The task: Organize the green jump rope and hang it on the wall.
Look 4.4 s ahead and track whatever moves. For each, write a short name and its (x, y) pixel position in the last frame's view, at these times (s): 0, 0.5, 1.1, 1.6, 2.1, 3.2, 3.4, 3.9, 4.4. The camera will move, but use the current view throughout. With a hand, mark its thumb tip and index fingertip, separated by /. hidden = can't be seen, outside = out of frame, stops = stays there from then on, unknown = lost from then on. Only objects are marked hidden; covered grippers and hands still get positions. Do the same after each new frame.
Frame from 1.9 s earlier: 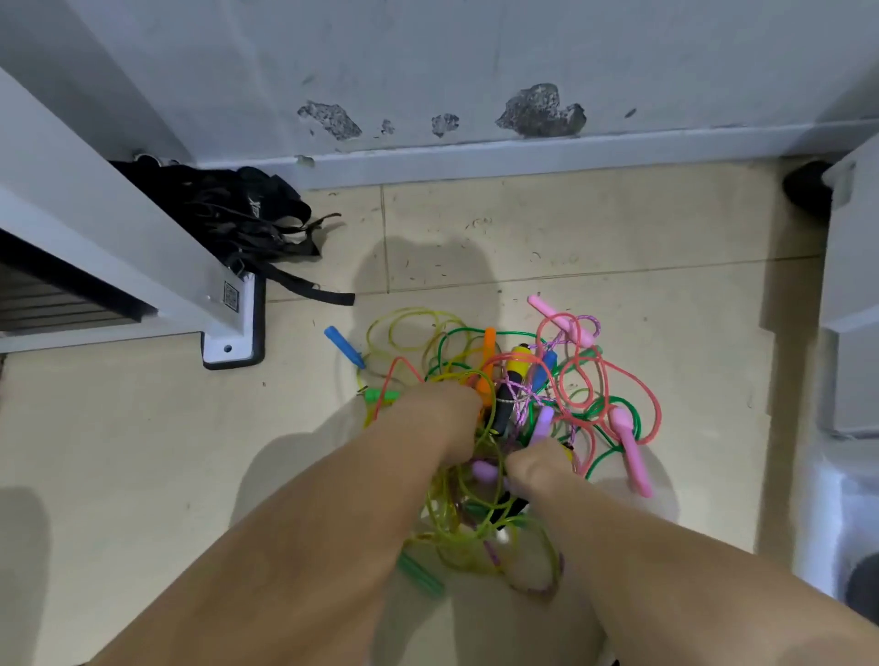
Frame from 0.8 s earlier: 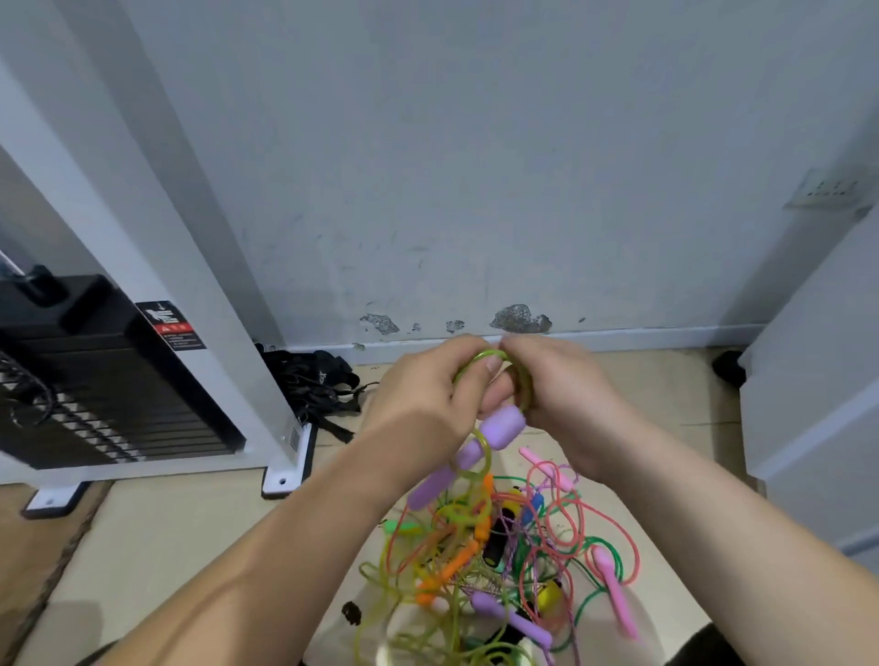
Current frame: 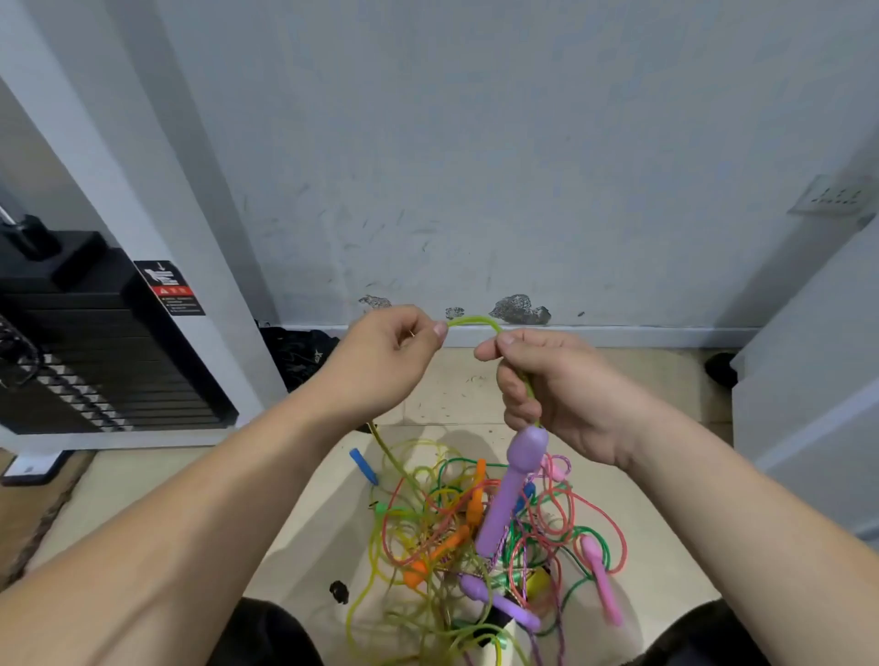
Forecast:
green jump rope with purple handles: (481, 323) (576, 399) (506, 352) (541, 395) (565, 407) (575, 412) (595, 405) (543, 422) (567, 468)
left hand: (440, 323)/(426, 353) (524, 412)/(528, 435) (493, 348)/(489, 370) (476, 382)/(490, 413) (541, 472)/(546, 475) (518, 436)/(512, 468) (566, 509)/(533, 524) (499, 370)/(509, 378) (522, 417)/(515, 427)
right hand: (495, 344)/(478, 360) (562, 335)/(553, 353) (518, 357)/(507, 382) (520, 347)/(525, 362) (553, 353)/(536, 366) (584, 342)/(570, 380) (597, 340)/(566, 373) (520, 356)/(495, 409) (532, 427)/(493, 461)

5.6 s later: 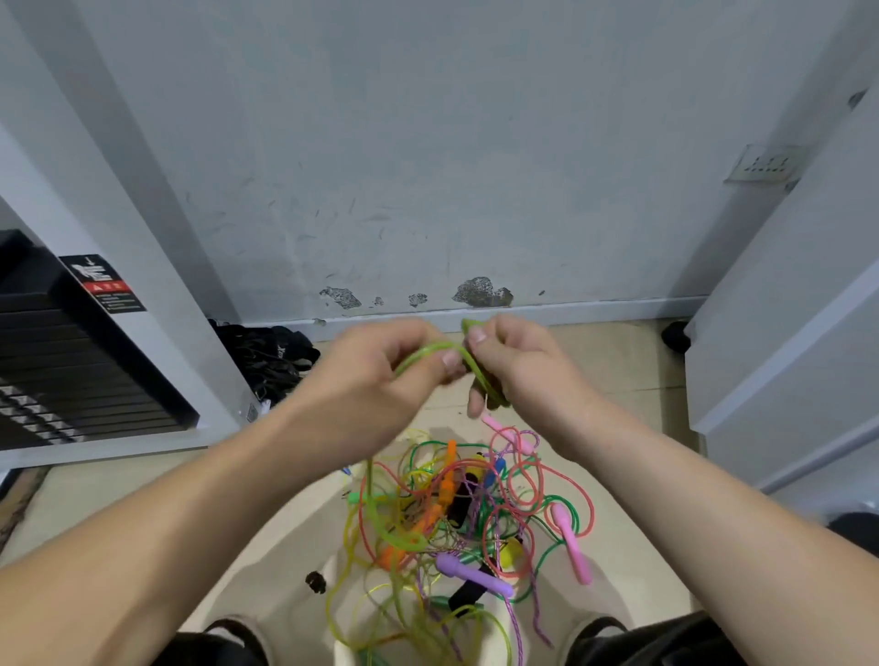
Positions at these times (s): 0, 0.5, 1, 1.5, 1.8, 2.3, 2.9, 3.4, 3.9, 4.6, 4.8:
green jump rope with purple handles: (475, 368) (500, 376) (512, 369) (479, 399) (492, 373) (474, 355) (500, 373) (492, 367) (496, 369) (471, 383) (467, 414)
left hand: (460, 356)/(453, 374) (438, 386)/(444, 421) (487, 429)/(485, 430) (436, 330)/(418, 349) (435, 391)/(442, 433) (462, 348)/(438, 364) (440, 387)/(443, 426) (442, 331)/(446, 354) (428, 377)/(437, 411) (447, 340)/(430, 357) (428, 325)/(415, 352)
right hand: (469, 327)/(464, 356) (493, 308)/(486, 346) (517, 287)/(502, 318) (440, 333)/(447, 399) (480, 309)/(481, 342) (455, 337)/(457, 369) (492, 314)/(488, 342) (486, 322)/(484, 360) (482, 303)/(484, 337) (452, 314)/(430, 385) (431, 327)/(428, 394)

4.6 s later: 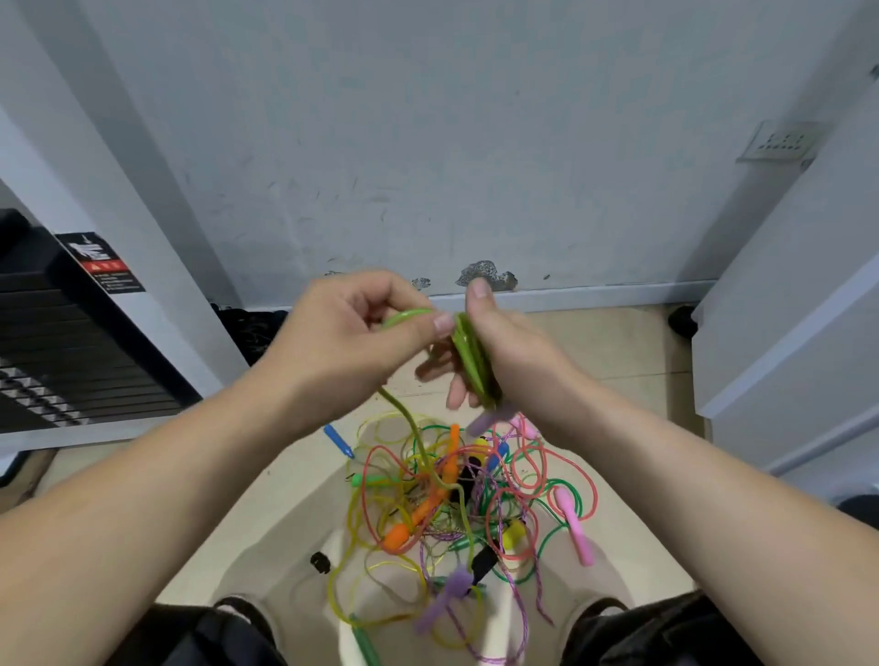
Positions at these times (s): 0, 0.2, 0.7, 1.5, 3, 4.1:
green jump rope with purple handles: (474, 360) (469, 391) (515, 333) (482, 374) (505, 350) (522, 340)
left hand: (449, 315)/(431, 332) (430, 300)/(416, 327) (474, 408)/(461, 431) (461, 360)/(458, 387) (486, 420)/(438, 425) (488, 435)/(482, 453)
right hand: (454, 289)/(432, 363) (432, 300)/(429, 370) (527, 268)/(504, 299) (455, 311)/(439, 351) (493, 283)/(485, 318) (520, 279)/(502, 301)

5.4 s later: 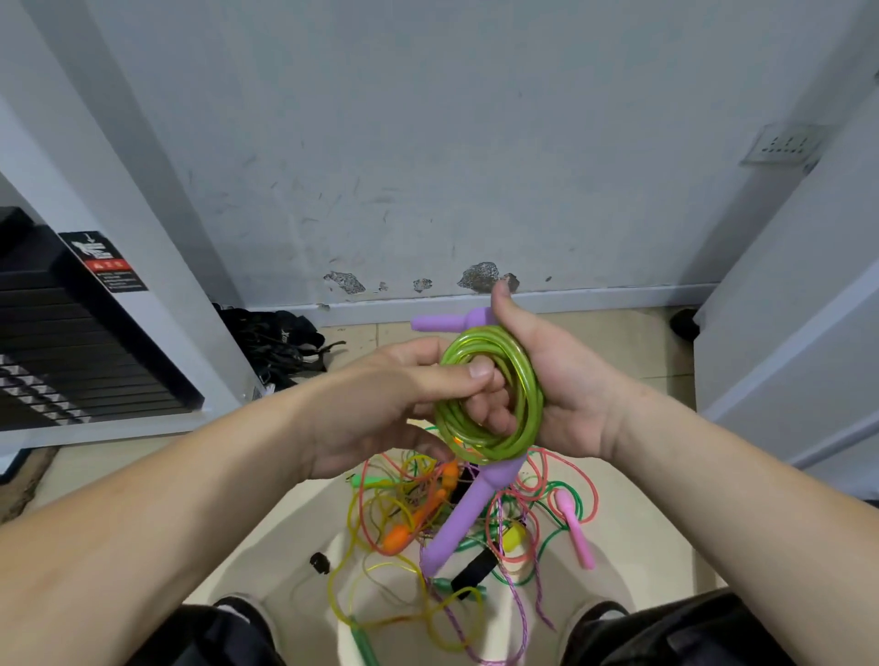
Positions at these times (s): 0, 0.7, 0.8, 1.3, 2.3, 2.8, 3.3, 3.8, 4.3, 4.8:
green jump rope with purple handles: (508, 395) (464, 365) (463, 358) (443, 357) (428, 364) (454, 376) (439, 349) (404, 352) (426, 363) (430, 335)
left hand: (493, 373)/(495, 389) (454, 343)/(448, 356) (455, 321)/(438, 343) (434, 280)/(395, 310) (422, 297)/(472, 356) (455, 316)/(429, 352) (440, 314)/(404, 340) (397, 307)/(374, 342) (412, 298)/(411, 341) (395, 282)/(404, 331)
right hand: (490, 283)/(425, 334) (481, 303)/(446, 314) (483, 311)/(452, 334) (462, 335)/(454, 346) (462, 396)/(445, 369) (432, 327)/(432, 347) (426, 387)/(464, 429) (448, 437)/(482, 439) (474, 457)/(467, 426) (433, 407)/(414, 376)

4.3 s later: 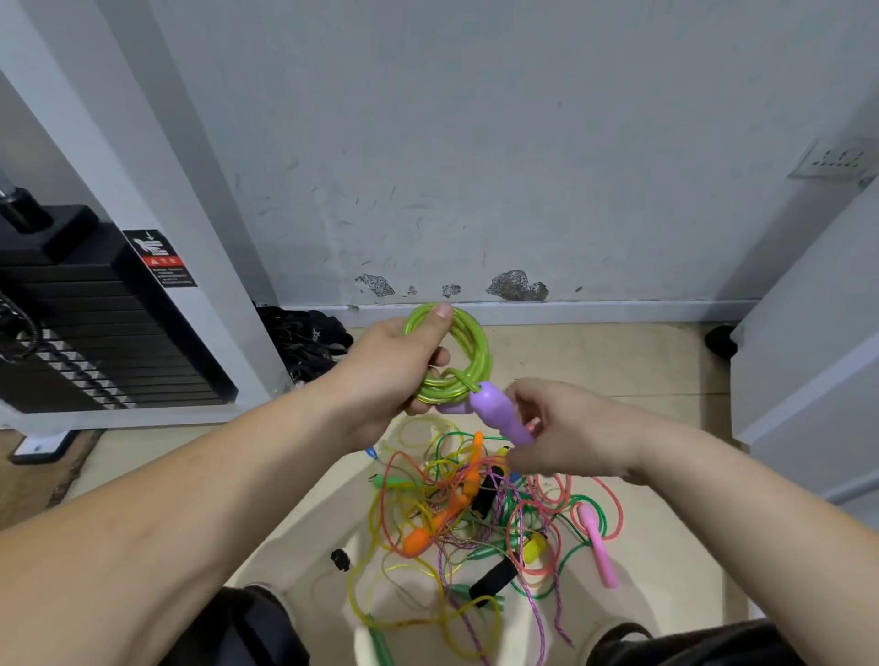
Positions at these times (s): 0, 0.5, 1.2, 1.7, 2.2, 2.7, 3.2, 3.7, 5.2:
green jump rope with purple handles: (460, 368) (467, 341) (446, 341) (441, 345) (451, 346) (442, 335) (415, 318) (411, 327) (440, 334)
left hand: (449, 304)/(446, 346) (434, 287)/(442, 336) (410, 278)/(434, 323) (410, 281)/(424, 321) (432, 284)/(442, 338) (416, 282)/(438, 327) (389, 255)/(396, 294) (413, 271)/(393, 292) (430, 281)/(427, 301)
right hand: (504, 464)/(499, 433) (468, 411)/(449, 380) (470, 377)/(489, 348) (467, 382)/(473, 381) (456, 389)/(483, 379) (452, 386)/(493, 358) (480, 396)/(459, 352) (461, 404)/(464, 400) (452, 378)/(486, 459)

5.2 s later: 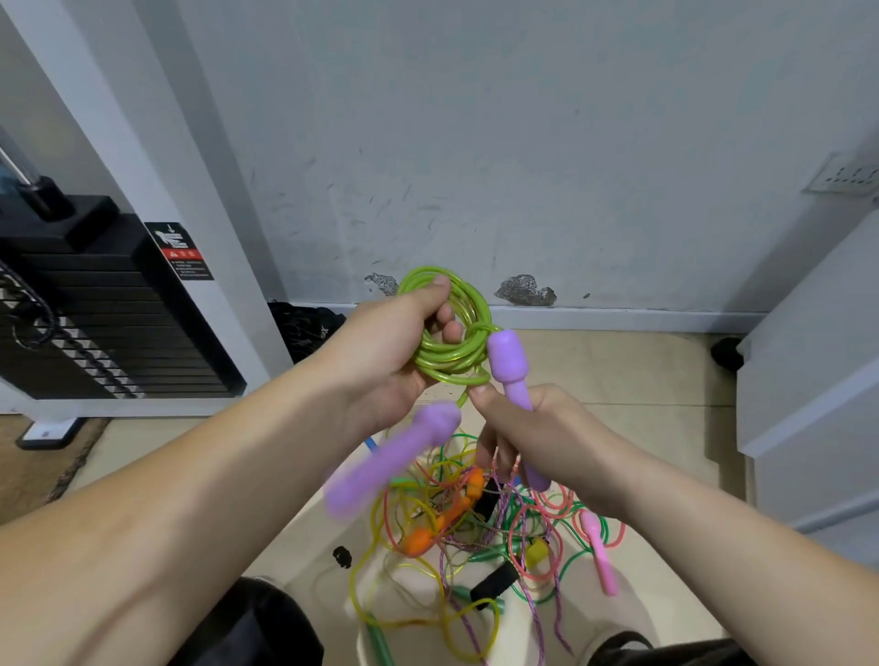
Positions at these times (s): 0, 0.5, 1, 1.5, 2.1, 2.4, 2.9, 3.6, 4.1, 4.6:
green jump rope with purple handles: (460, 336) (404, 318) (450, 320) (487, 273) outside hidden hidden hidden hidden hidden
left hand: (451, 284)/(449, 303) (386, 263)/(380, 277) (449, 260)/(444, 277) (485, 220)/(483, 245) outside unknown
right hand: (471, 381)/(502, 462) (445, 436)/(478, 505) (430, 445)/(474, 453) (458, 300)/(447, 319) outside unknown

